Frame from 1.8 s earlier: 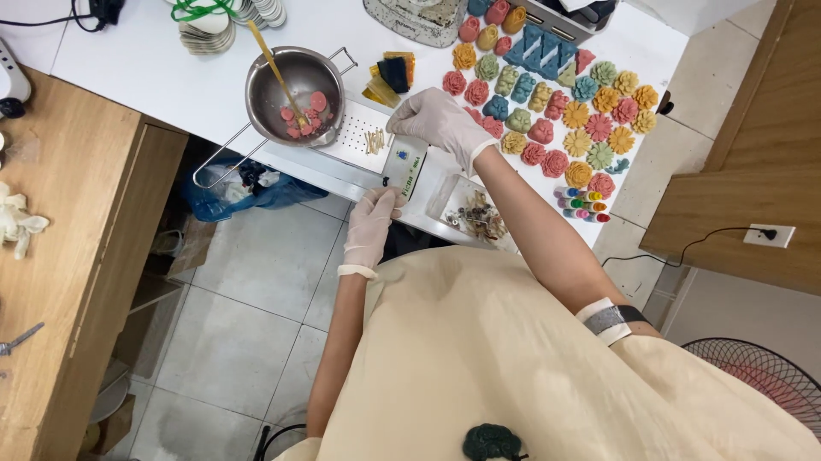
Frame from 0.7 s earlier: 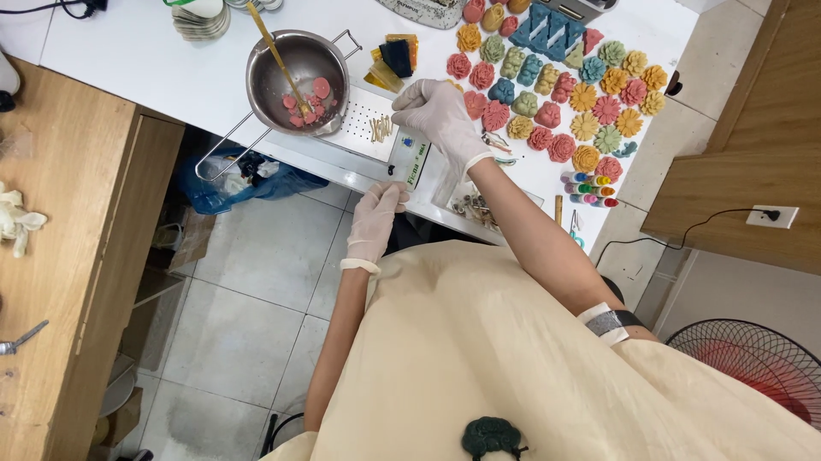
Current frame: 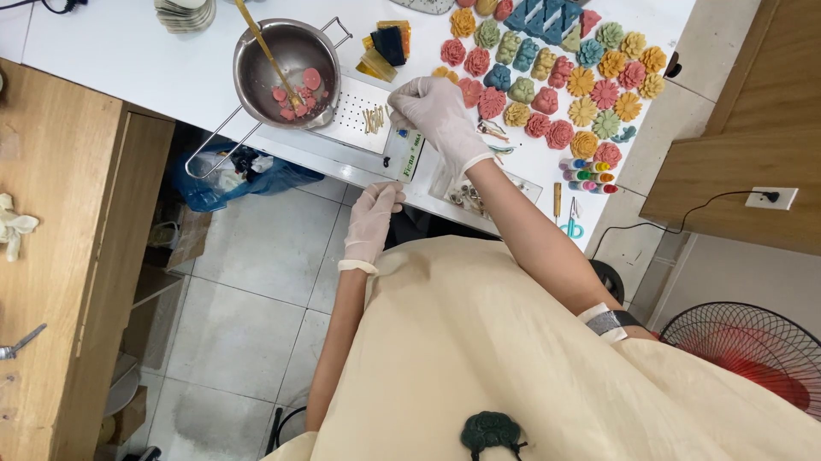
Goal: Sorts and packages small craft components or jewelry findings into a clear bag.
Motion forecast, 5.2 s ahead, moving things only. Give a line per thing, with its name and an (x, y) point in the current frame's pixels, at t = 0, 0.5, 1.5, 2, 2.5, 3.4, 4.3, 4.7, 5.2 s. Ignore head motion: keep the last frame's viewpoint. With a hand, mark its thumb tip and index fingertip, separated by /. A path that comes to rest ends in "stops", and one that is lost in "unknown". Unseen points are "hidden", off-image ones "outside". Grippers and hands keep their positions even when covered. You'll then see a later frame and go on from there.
short beige wick piece: hidden hidden hidden hidden (483, 178) (392, 106) hidden hidden hidden
left hand: (391, 188)/(400, 187) (392, 187)/(401, 187) (428, 197)/(434, 197) (454, 192)/(460, 193) (478, 184)/(482, 185) (399, 170)/(408, 168) (410, 182)/(419, 181) (420, 187)/(429, 185) (448, 187)/(454, 187)
right hand: (393, 96)/(393, 105) (392, 89)/(390, 98) (461, 191)/(468, 186) (492, 176)/(489, 174) (490, 174)/(487, 172) (397, 101)/(400, 102) (482, 174)/(479, 171) (456, 194)/(468, 183) (493, 177)/(487, 173)

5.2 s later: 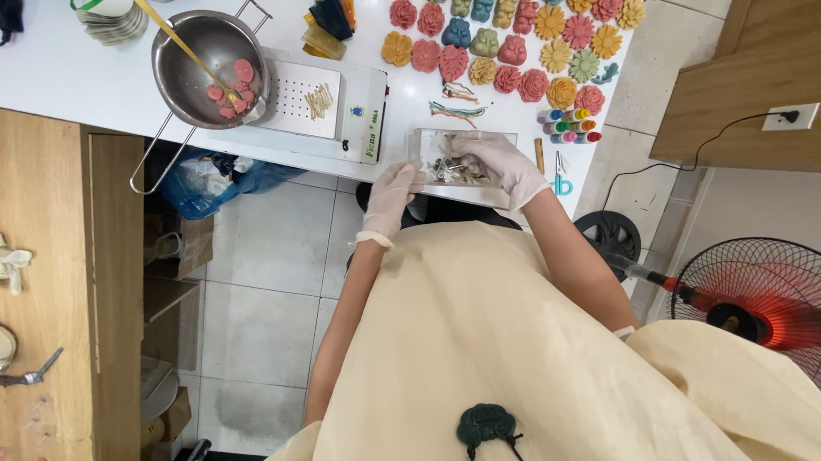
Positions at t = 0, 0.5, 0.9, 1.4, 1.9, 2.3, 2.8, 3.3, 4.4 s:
short beige wick piece: hidden hidden hidden (465, 164) (343, 87) (330, 87) stops
left hand: (408, 166)/(417, 164) (463, 164)/(468, 165) (461, 172)/(465, 175) (465, 169)/(471, 173) (397, 169)/(409, 170) (367, 171)/(382, 172) (375, 166)/(389, 167) stops
right hand: (456, 146)/(450, 143) (475, 155)/(470, 156) (479, 151)/(473, 148) (475, 163)/(469, 162) (352, 84)/(352, 85) (331, 82)/(336, 77) (335, 86)/(338, 79) (333, 80)/(338, 73) (344, 71)/(342, 87)

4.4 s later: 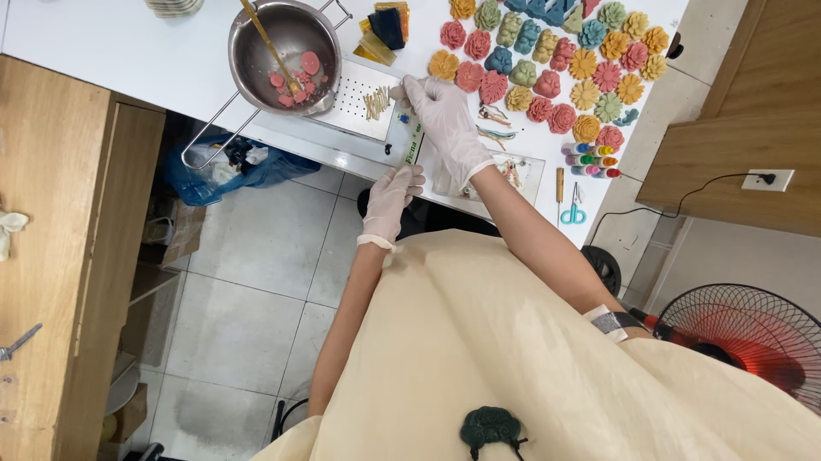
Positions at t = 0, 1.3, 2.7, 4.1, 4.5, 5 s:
short beige wick piece: hidden hidden (490, 168) (469, 144) (465, 136) (423, 109)
left hand: (407, 170)/(420, 171) (422, 189)/(432, 192) (488, 175)/(493, 171) (465, 150)/(463, 145) (455, 145)/(459, 142) (407, 149)/(429, 151)
right hand: (406, 80)/(397, 95) (466, 187)/(466, 176) (499, 169)/(492, 166) (479, 140)/(473, 139) (480, 136)/(468, 132) (432, 103)/(427, 103)

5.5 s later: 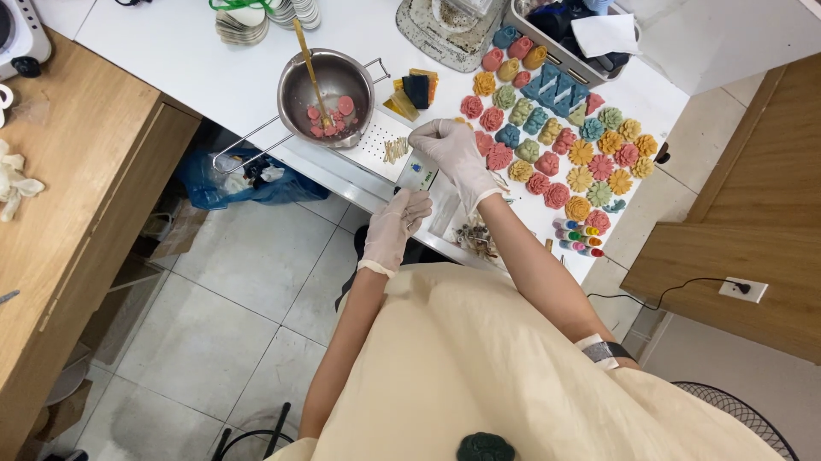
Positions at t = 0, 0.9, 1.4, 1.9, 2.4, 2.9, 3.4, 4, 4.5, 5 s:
left hand: (405, 191)/(424, 195) (405, 190)/(424, 194) (486, 218)/(474, 197) (557, 247)/(549, 233) (568, 256)/(575, 248) (574, 275)/(582, 269) (582, 199)/(556, 154) (576, 190)/(598, 162) (460, 74)/(506, 50) (411, 73)/(458, 37)
right hand: (414, 142)/(414, 141) (428, 123)/(420, 137) (521, 113)/(468, 93) (611, 127)/(566, 91) (611, 127)/(575, 94) (668, 135)/(637, 88) (679, 144)/(639, 78) (683, 126)/(663, 82) (483, 201)/(493, 187) (463, 229)/(472, 215)

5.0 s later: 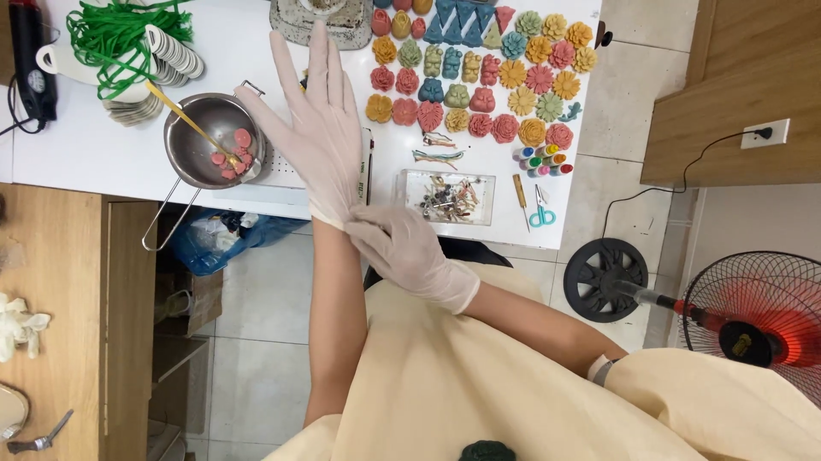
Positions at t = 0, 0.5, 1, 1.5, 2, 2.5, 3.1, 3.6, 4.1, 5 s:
left hand: (233, 98)/(271, 35) (270, 189)/(317, 144) (268, 227)/(309, 187) (236, 226)/(276, 190) (239, 216)/(273, 184) (245, 214)/(277, 183) (262, 210)/(294, 182) (314, 203)/(342, 181) (331, 209)/(359, 189) (389, 212)/(396, 201)
right hand: (362, 229)/(361, 214) (422, 192)/(425, 190) (419, 192)/(425, 189) (320, 137)/(321, 136) (313, 144)/(317, 135) (314, 144)/(309, 133) (393, 117)/(388, 103) (450, 186)/(448, 180) (450, 188)/(452, 185) (450, 200)/(447, 197)

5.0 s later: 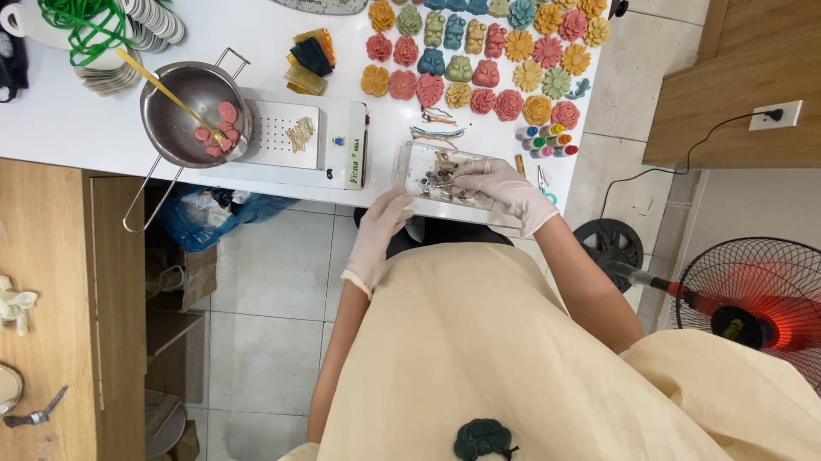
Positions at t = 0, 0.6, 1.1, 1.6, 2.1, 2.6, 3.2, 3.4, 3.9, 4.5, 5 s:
wick with metal tab: hidden (440, 186) (441, 178) (437, 117) hidden hidden hidden hidden hidden hidden hidden
wick with metal tab: hidden hidden hidden hidden hidden hidden (485, 176) (461, 149) (426, 127) hidden hidden
left hand: (394, 195)/(401, 184) (439, 194)/(440, 191) (419, 181)/(419, 184) (403, 186)/(400, 182) (396, 197)/(399, 195) (410, 202)/(413, 201) (419, 212)/(420, 211) (424, 216)/(425, 212) (412, 218)/(415, 214) (397, 203)/(400, 200) (401, 198)/(404, 197)
right hand: (456, 183)/(454, 179) (451, 190)/(441, 181) (447, 180)/(445, 176) (438, 117)/(443, 115) (460, 110)/(465, 107) (470, 180)/(481, 182) (483, 182)/(490, 177) (465, 151)/(464, 150) (436, 128)/(438, 124) (473, 150)/(479, 147) (462, 173)/(466, 170)

